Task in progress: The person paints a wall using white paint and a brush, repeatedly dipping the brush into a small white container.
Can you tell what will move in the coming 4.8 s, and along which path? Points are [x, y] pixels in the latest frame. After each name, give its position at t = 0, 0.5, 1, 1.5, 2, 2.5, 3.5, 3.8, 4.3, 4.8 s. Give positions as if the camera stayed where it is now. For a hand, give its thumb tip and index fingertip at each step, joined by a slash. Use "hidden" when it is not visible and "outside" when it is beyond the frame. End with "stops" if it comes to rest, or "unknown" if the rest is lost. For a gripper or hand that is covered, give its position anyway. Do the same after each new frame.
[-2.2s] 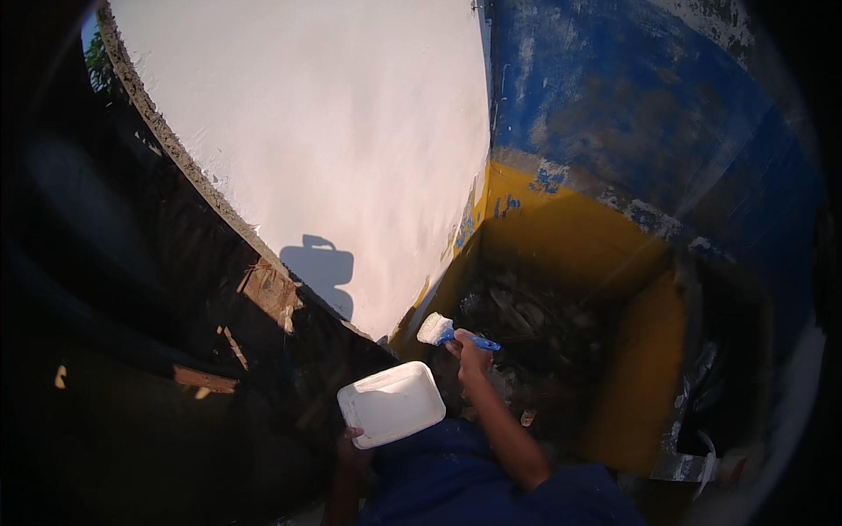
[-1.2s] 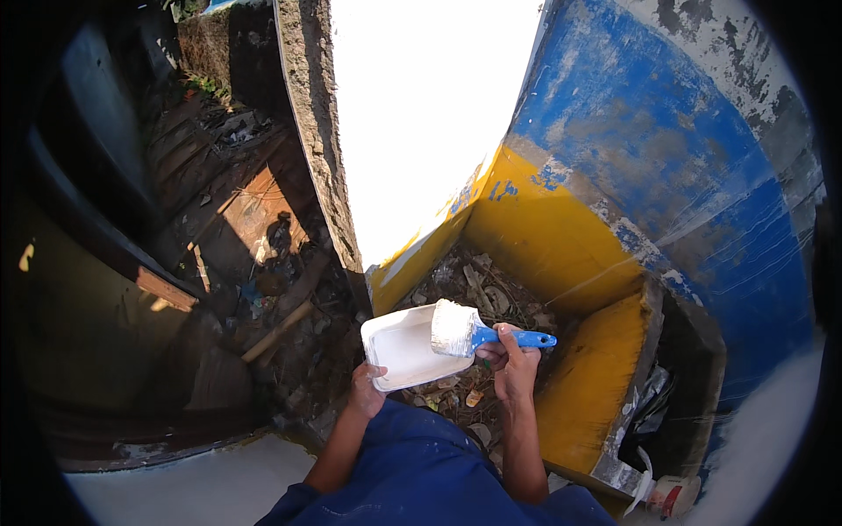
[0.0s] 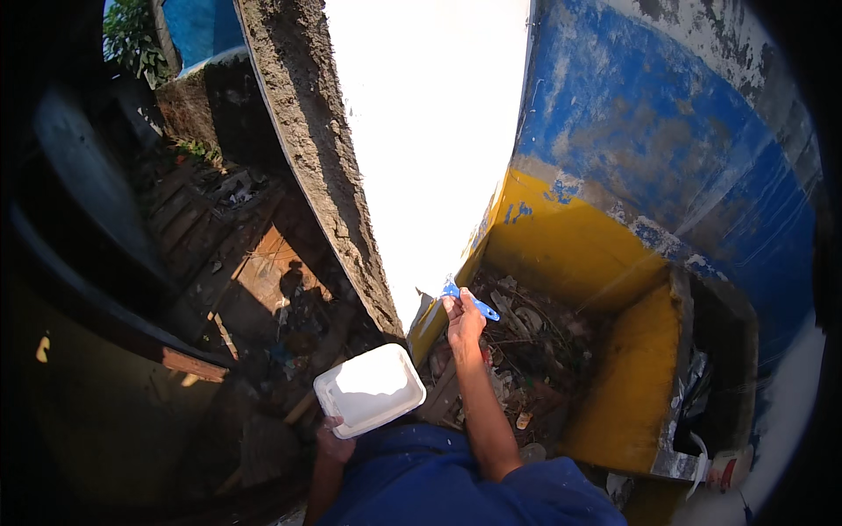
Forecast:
blue-handled paintbrush: [455, 292] [470, 266] [470, 274] [449, 273] [438, 308] [513, 374] [483, 280] [451, 310] [455, 315] [461, 280]
white rectangular paint container: [370, 391] [367, 396] [362, 398] [378, 394] [385, 417] [434, 397] [404, 396] [377, 396] stops
left hand: [338, 420]/[343, 392] [337, 427]/[343, 398] [333, 431]/[337, 403] [346, 423]/[352, 393] [361, 450]/[361, 419] [406, 431]/[405, 401] [377, 432]/[380, 403] [353, 432]/[354, 403] stops
right hand: [466, 292]/[462, 290] [477, 268]/[472, 264] [476, 276]/[472, 272] [460, 270]/[459, 268] [449, 299]/[449, 297] [509, 364]/[509, 364] [490, 280]/[485, 278] [455, 305]/[454, 305] [459, 311]/[458, 310] [468, 278]/[465, 275]

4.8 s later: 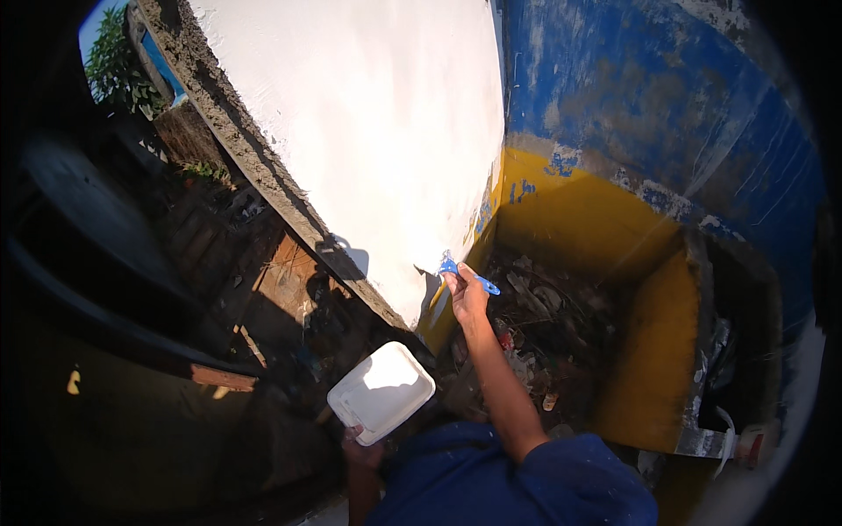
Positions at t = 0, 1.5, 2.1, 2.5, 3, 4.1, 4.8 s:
blue-handled paintbrush: [455, 270] [451, 321] [583, 382] [635, 397] [637, 399] [624, 395] [612, 389]
white rectangular paint container: [382, 393] [388, 406] [461, 382] [553, 383] [581, 388] [562, 378] [561, 375]
left hand: [358, 430]/[359, 401] [367, 439]/[367, 411] [428, 406]/[433, 380] [520, 396]/[529, 377] [551, 398]/[561, 383] [528, 404]/[547, 374] [529, 404]/[542, 365]
right hand: [462, 267]/[458, 264] [454, 317]/[452, 316] [589, 381]/[586, 379] [633, 393]/[635, 392] [638, 397]/[641, 397] [624, 393]/[628, 393] [608, 395]/[616, 392]

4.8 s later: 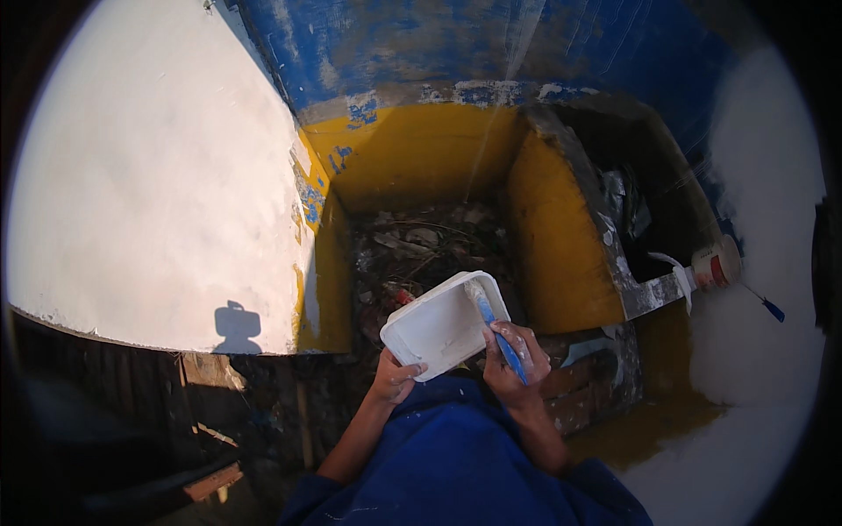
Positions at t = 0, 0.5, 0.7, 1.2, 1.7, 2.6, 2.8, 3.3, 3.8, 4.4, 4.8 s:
blue-handled paintbrush: [493, 326] [481, 326] [490, 326] [448, 312] [405, 319] [309, 327] [260, 298] [294, 317] [312, 316] [314, 339] [256, 328]
white rectangular paint container: [443, 326] [439, 324] [432, 326] [384, 343] [359, 364] [292, 440] [290, 436] stops
left hand: [425, 372]/[419, 325] [417, 363]/[417, 329] [413, 366]/[411, 334] [367, 381]/[368, 354] [342, 401]/[340, 372] [293, 476]/[283, 451] [292, 472]/[283, 452] [285, 463]/[281, 441] [286, 466]/[282, 444] stops
right hand: [493, 333]/[499, 327] [480, 333]/[485, 325] [491, 327]/[498, 320] [469, 299]/[458, 307] [423, 308]/[416, 310] [307, 318]/[307, 318] [266, 291]/[266, 290] [295, 310]/[295, 311] [311, 309]/[311, 310] [311, 333]/[311, 335] [255, 324]/[256, 319]

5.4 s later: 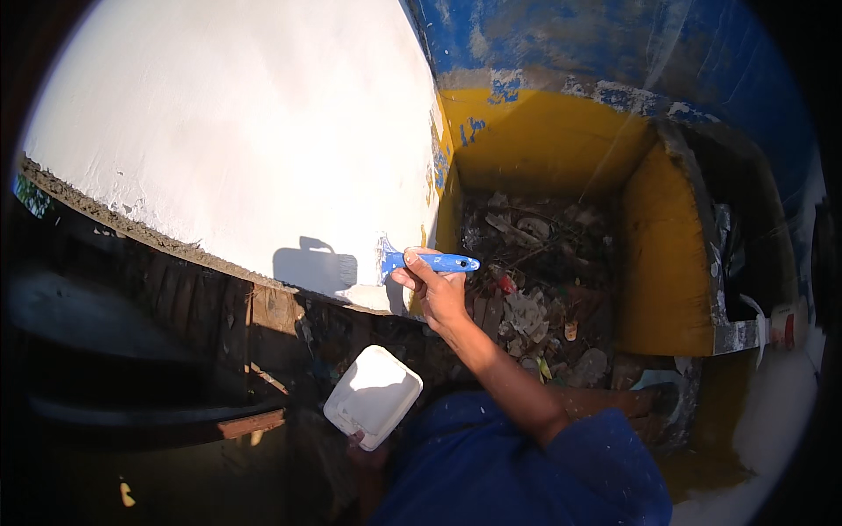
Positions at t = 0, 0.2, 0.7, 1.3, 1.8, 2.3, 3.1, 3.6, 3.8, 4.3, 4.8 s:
blue-handled paintbrush: [408, 262] [443, 277] [444, 267] [439, 268] [431, 276] [429, 278] [566, 322] [599, 305] [563, 285] [402, 161] [372, 76]
white rectangular paint container: [372, 397] [370, 397] [367, 399] [368, 395] [369, 392] [382, 388] [521, 327] [513, 329] [486, 346] [423, 379] [425, 370]
right hand: [412, 259]/[407, 256] [436, 270]/[437, 271] [441, 264]/[441, 265] [439, 262]/[438, 263] [434, 271]/[433, 272] [431, 274]/[429, 274] [566, 320]/[570, 318] [621, 294]/[611, 301] [581, 278]/[573, 283] [411, 154]/[408, 158] [384, 61]/[380, 63]

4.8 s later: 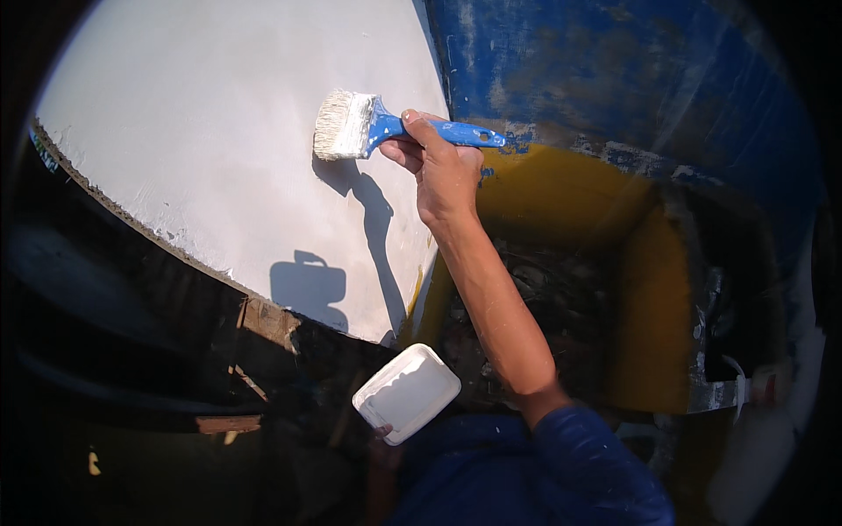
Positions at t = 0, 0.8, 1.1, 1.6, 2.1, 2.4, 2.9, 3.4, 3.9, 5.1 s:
blue-handled paintbrush: [400, 129] [420, 233] [410, 195] [437, 259] [435, 245] [408, 162] [491, 317] [543, 351] [504, 374] [269, 121]
white rectangular paint container: [407, 393] [408, 385] [402, 397] [403, 393] [407, 386] [409, 395] [413, 391] [466, 372] [482, 370] [417, 388]
left hand: [390, 430]/[387, 403] [391, 423]/[388, 394] [388, 433]/[380, 405] [386, 430]/[381, 402] [386, 424]/[385, 394] [385, 428]/[387, 403] [392, 430]/[391, 400] [441, 404]/[445, 380] [457, 404]/[461, 380] [403, 422]/[404, 395]
right hand: [412, 118]/[408, 117] [425, 229]/[423, 228] [411, 188]/[411, 186] [439, 255]/[439, 255] [438, 242]/[439, 243] [414, 157]/[413, 156] [493, 313]/[493, 315] [548, 346]/[547, 345] [494, 377]/[499, 373] [288, 104]/[294, 104]

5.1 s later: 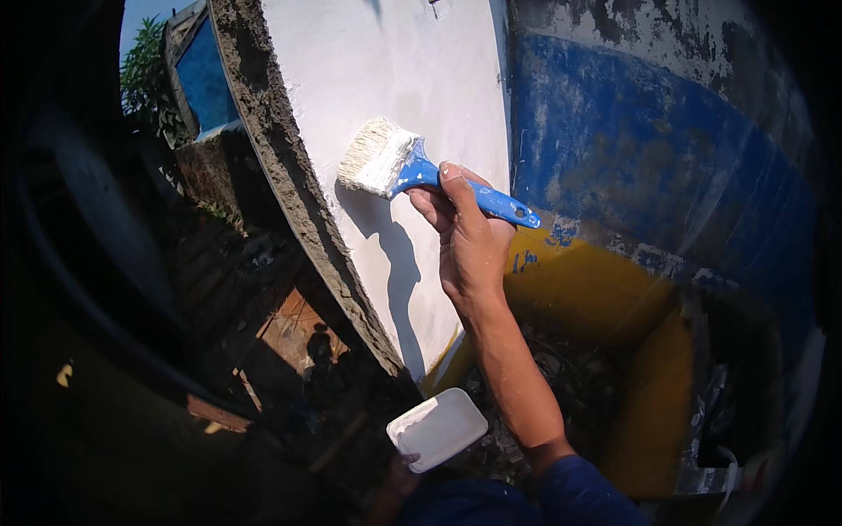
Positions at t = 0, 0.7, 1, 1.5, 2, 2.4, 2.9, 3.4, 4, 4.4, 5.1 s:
blue-handled paintbrush: [429, 175] [418, 267] [425, 246] [401, 274] [445, 248] [427, 258] [418, 276] [438, 278] [512, 418] [513, 428] [534, 398]
white rectangular paint container: [437, 430] [435, 425] [438, 428] [439, 435] [438, 439] [442, 437] [441, 437] [438, 440] [465, 431] [487, 437] [468, 427]
left hand: [417, 457]/[421, 435] [413, 454]/[418, 432] [415, 458]/[420, 435] [418, 462]/[424, 440] [418, 466]/[424, 445] [420, 465]/[426, 444] [421, 468]/[425, 445] [418, 469]/[422, 443] [439, 462]/[442, 438] [461, 461]/[467, 439] [443, 455]/[448, 433]
right hand: [453, 171]/[445, 169] [421, 263]/[420, 250] [423, 251]/[421, 243] [405, 273]/[401, 263] [453, 232]/[454, 226] [439, 248]/[436, 246] [426, 267]/[426, 260] [445, 274]/[444, 267] [513, 420]/[520, 413] [515, 432]/[521, 425] [553, 393]/[545, 390]

